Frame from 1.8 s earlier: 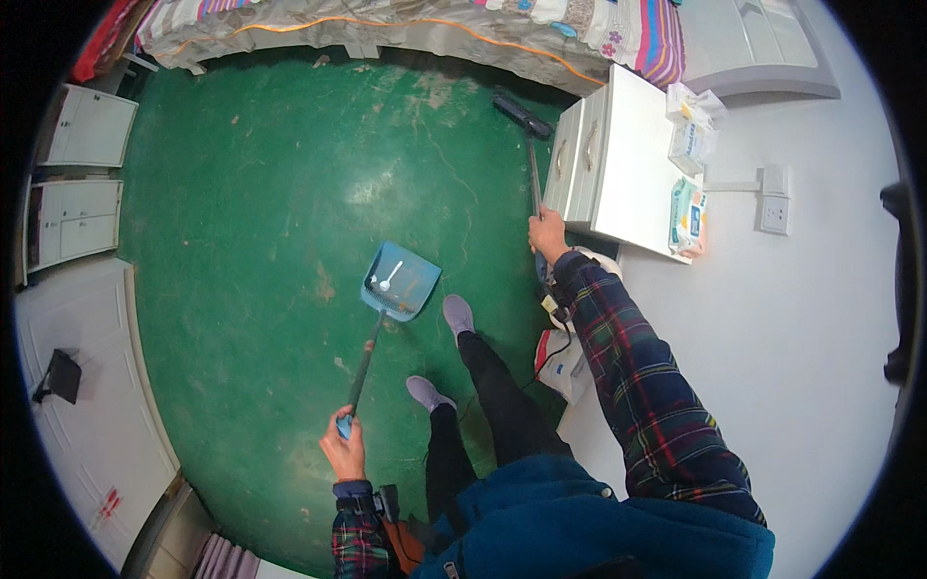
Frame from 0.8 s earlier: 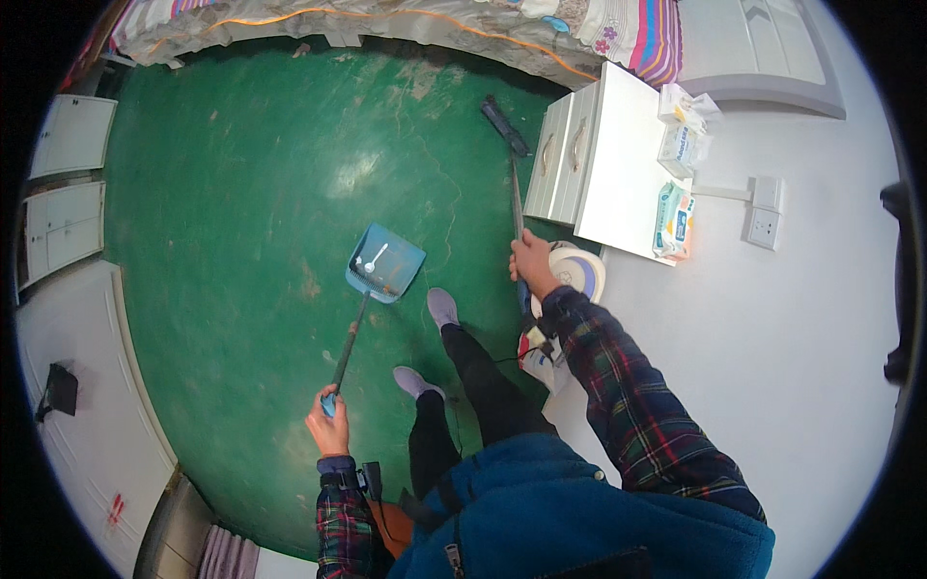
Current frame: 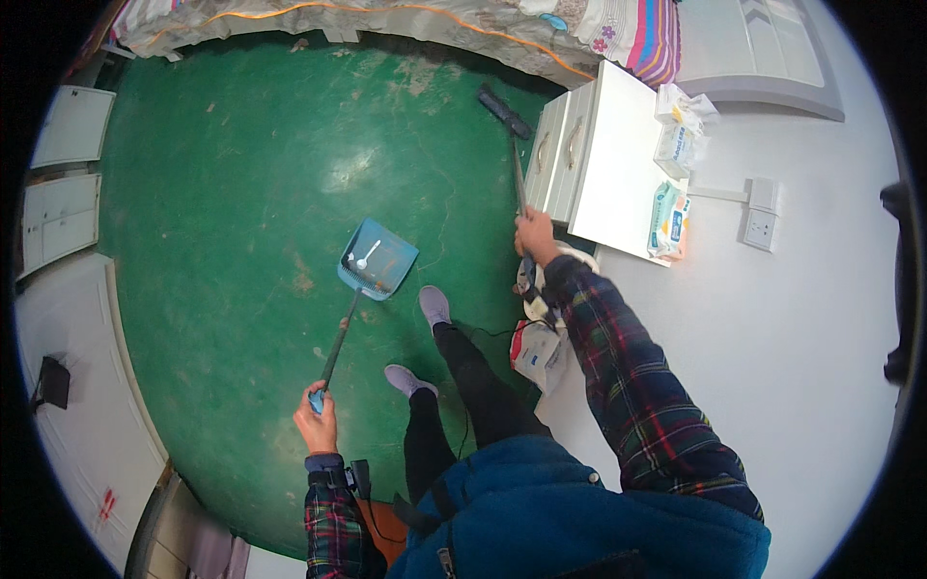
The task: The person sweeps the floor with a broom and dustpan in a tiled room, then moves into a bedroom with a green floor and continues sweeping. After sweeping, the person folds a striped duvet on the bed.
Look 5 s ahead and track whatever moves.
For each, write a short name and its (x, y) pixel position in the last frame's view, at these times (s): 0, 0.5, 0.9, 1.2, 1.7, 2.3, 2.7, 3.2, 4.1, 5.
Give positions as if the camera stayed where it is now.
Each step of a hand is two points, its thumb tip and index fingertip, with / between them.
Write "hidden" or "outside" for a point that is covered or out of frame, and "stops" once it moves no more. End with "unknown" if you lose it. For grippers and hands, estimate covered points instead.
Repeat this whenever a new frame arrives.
broom with dark head and gray handle: (517, 164) (525, 169) (505, 193) (485, 208) (439, 244) (426, 209) (372, 211) (409, 96) (302, 139) (266, 147)
blue long-handled dustpan: (375, 263) (380, 247) (367, 250) (358, 249) (336, 255) (312, 250) (269, 251) (278, 208) (256, 201) (223, 230)
left hand: (325, 393)/(322, 385) (319, 375)/(317, 367) (318, 371)/(314, 363) (318, 363)/(315, 353) (322, 351)/(317, 341) (292, 355)/(289, 345) (254, 356)/(251, 348) (252, 328)/(250, 323) (242, 305)/(241, 302) (218, 315)/(219, 312)
right hand: (518, 218)/(518, 220) (523, 223)/(521, 225) (525, 261)/(522, 258) (492, 264)/(495, 271) (473, 311)/(474, 292) (462, 271)/(462, 261) (400, 266)/(405, 273) (432, 138)/(430, 138) (345, 151)/(354, 147) (289, 160)/(299, 155)

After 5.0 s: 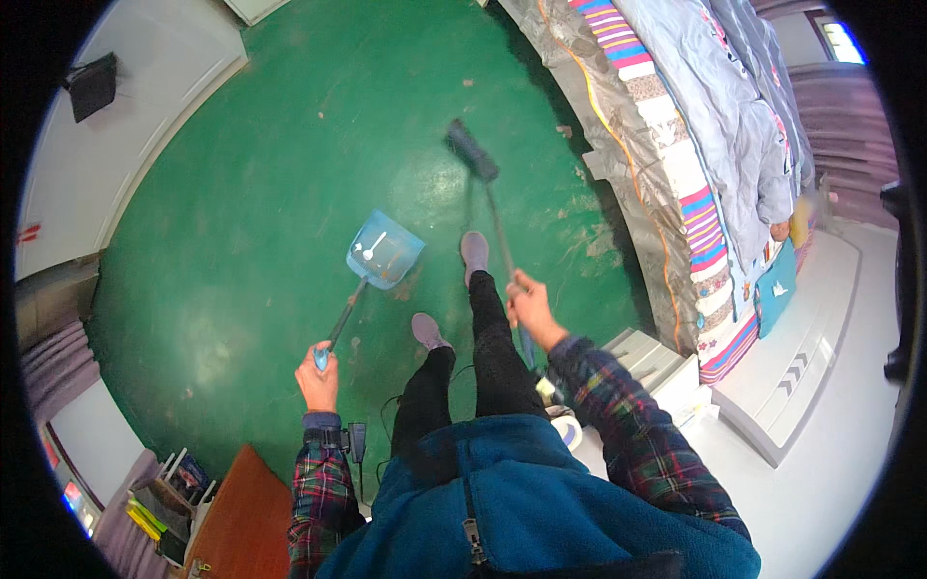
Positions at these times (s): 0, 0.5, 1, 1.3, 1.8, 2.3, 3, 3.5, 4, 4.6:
broom with dark head and gray handle: (495, 220) (539, 139) (454, 147) (521, 89) (401, 122) (476, 31) outside outside outside outside
blue long-handled dustpan: (384, 253) (395, 183) (388, 158) (359, 132) (343, 116) (346, 62) outside outside outside outside
left hand: (329, 355)/(327, 346) (347, 290)/(343, 283) (333, 255)/(332, 251) (307, 227)/(306, 225) (295, 189)/(295, 186) (292, 117)/(291, 117) (296, 31)/(295, 31) (297, 7)/(297, 7) (292, 9)/(292, 9) outside
right hand: (510, 286)/(513, 271) (540, 175)/(540, 180) (505, 199)/(501, 190) (527, 118)/(527, 119) (435, 147)/(435, 152) (476, 55)/(476, 57) outside/(445, 1) outside outside outside

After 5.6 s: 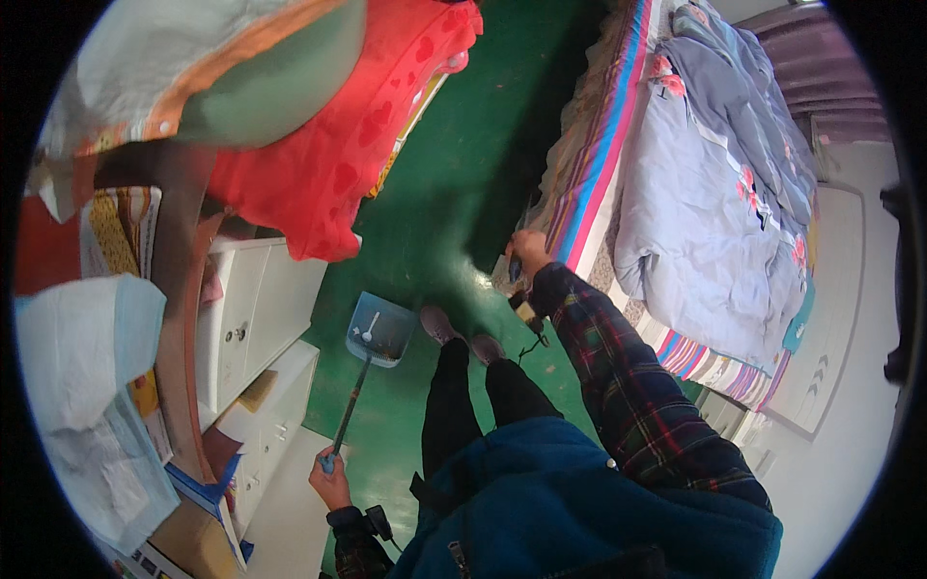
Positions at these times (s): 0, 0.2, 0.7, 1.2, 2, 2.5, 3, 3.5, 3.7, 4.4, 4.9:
broom with dark head and gray handle: (526, 213) (493, 222) (546, 167) (554, 95) (545, 110) (583, 61) (563, 74) (585, 36) (580, 43) (584, 42) (582, 53)
blue long-handled dustpan: (380, 331) (378, 326) (385, 286) (404, 242) (424, 199) (485, 123) (512, 70) (521, 46) (515, 49) (528, 41) (531, 43)
left hand: (337, 459)/(334, 452) (324, 449)/(323, 442) (313, 418)/(310, 410) (316, 378)/(313, 368) (333, 341)/(330, 329) (375, 224)/(373, 212) (427, 119)/(424, 111) (440, 76)/(436, 73) (448, 78)/(440, 79) (488, 45)/(478, 49) (483, 54)/(473, 54)
right hand: (504, 239)/(506, 239) (494, 268)/(496, 270) (538, 172)/(536, 176) (547, 133)/(546, 136) (546, 144)/(546, 144) (579, 87)/(580, 88) (563, 98)/(562, 102) (585, 61)/(586, 62) (578, 62)/(578, 65) (584, 55)/(585, 60) (589, 67)/(587, 71)

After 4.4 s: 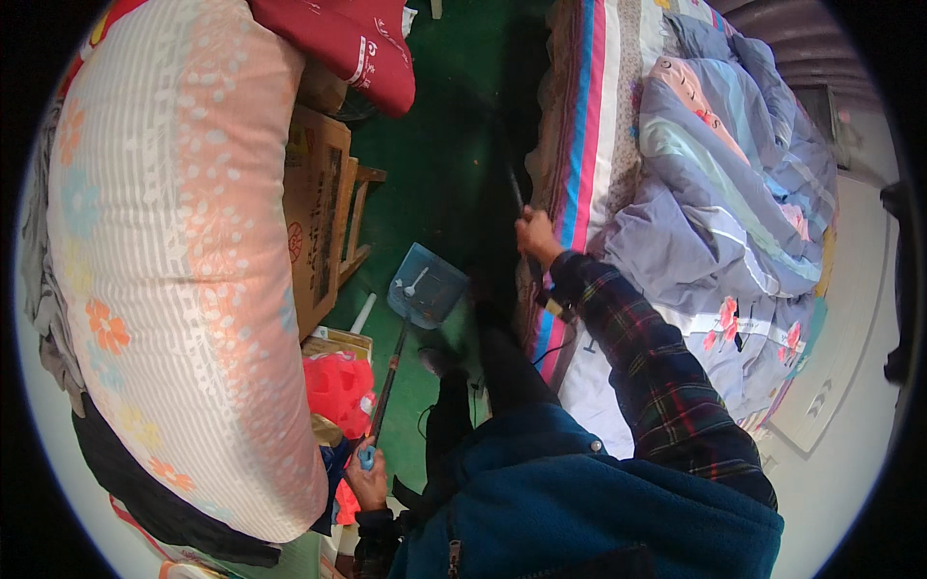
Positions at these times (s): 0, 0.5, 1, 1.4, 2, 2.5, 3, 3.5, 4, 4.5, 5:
broom with dark head and gray handle: (514, 188) (509, 232) (505, 205) (538, 135) (525, 186) (530, 154) (518, 159) (514, 157) (507, 150) (553, 138) (559, 119)
blue long-handled dustpan: (426, 288) (432, 279) (431, 269) (440, 219) (448, 171) (447, 157) (444, 158) (445, 161) (443, 162) (448, 132) (442, 113)
left hand: (378, 453)/(373, 444) (379, 440)/(372, 430) (369, 423)/(365, 412) (376, 394)/(369, 381) (378, 342)/(374, 330) (374, 316)/(369, 302) (368, 309)/(366, 298) (368, 305)/(364, 294) (368, 303)/(365, 293) (362, 282)/(361, 274) (359, 254)/(356, 246)
right hand: (515, 223)/(519, 226) (517, 273)/(518, 269) (514, 247)/(513, 246) (535, 156)/(536, 159) (549, 218)/(545, 208) (546, 185)/(547, 182) (539, 194)/(540, 194) (535, 196)/(536, 196) (529, 189)/(527, 180) (572, 167)/(570, 169) (574, 141)/(571, 143)

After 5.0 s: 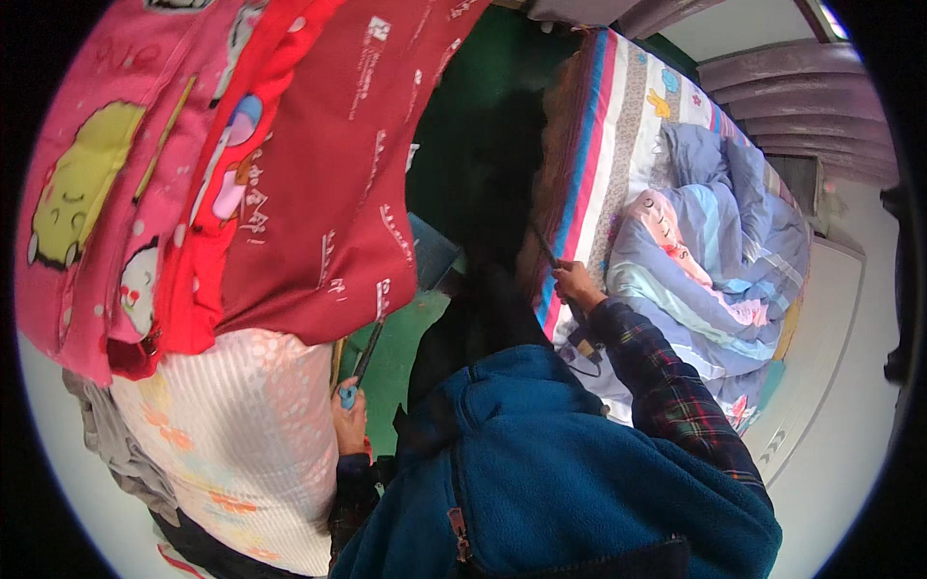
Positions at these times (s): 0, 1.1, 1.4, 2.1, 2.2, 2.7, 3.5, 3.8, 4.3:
broom with dark head and gray handle: (542, 243) (494, 176) (486, 173) (489, 266) (502, 261) (518, 224) (547, 23) (539, 23) (552, 86)
blue long-handled dustpan: (430, 253) (429, 268) (427, 269) (428, 270) (428, 269) (438, 241) (468, 148) (472, 134) (488, 96)
left hand: (362, 394)/(358, 383) (357, 399)/(354, 388) (361, 402)/(362, 392) (361, 400)/(360, 389) (362, 401)/(362, 392) (364, 370)/(362, 360) (412, 283)/(392, 285) (426, 260)/(407, 267) (432, 184)/(427, 177)
right hand: (552, 271)/(550, 268) (519, 224)/(518, 215) (509, 216)/(507, 209) (523, 299)/(519, 296) (527, 292)/(523, 287) (539, 259)/(537, 262) (557, 51)/(555, 53) (549, 48)/(547, 49) (570, 105)/(564, 101)

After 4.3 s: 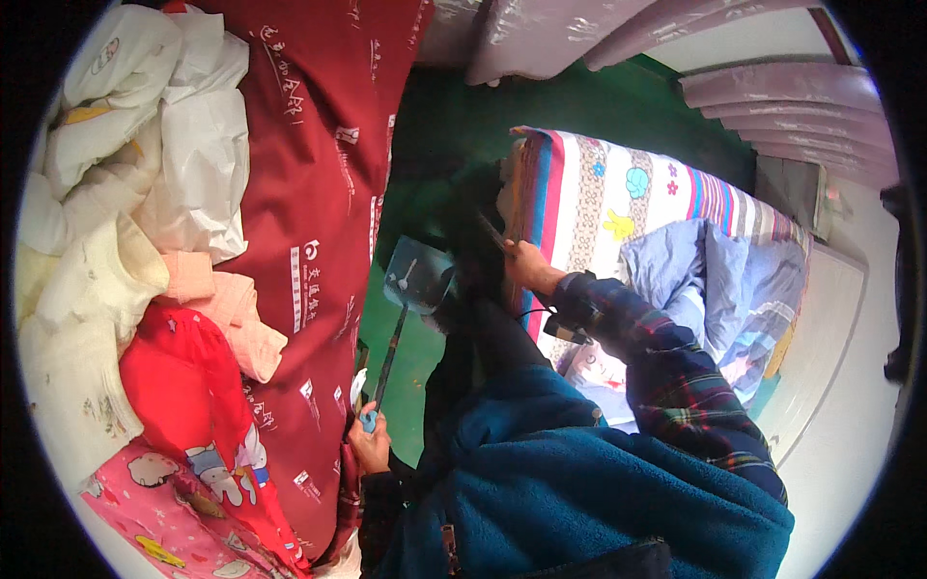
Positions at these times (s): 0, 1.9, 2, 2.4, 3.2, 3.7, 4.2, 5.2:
broom with dark head and gray handle: (490, 230) (589, 116) (593, 119) (645, 130) (665, 121) (678, 126) (697, 141) (721, 161)
blue long-handled dustpan: (417, 278) (515, 121) (520, 120) (532, 102) (587, 62) (593, 52) (652, 68) (717, 110)
left hand: (381, 418)/(376, 407) (396, 245)/(397, 230) (399, 235)/(401, 220) (401, 173)/(405, 159) (454, 76)/(457, 68) (469, 43)/(475, 36) (540, 24)/(544, 22) (682, 47)/(681, 47)
right hand: (511, 258)/(506, 247) (584, 141)/(587, 146) (589, 143)/(592, 147) (640, 150)/(640, 155) (658, 144)/(658, 147) (668, 145)/(666, 146) (684, 159)/(683, 161) (709, 163)/(704, 165)

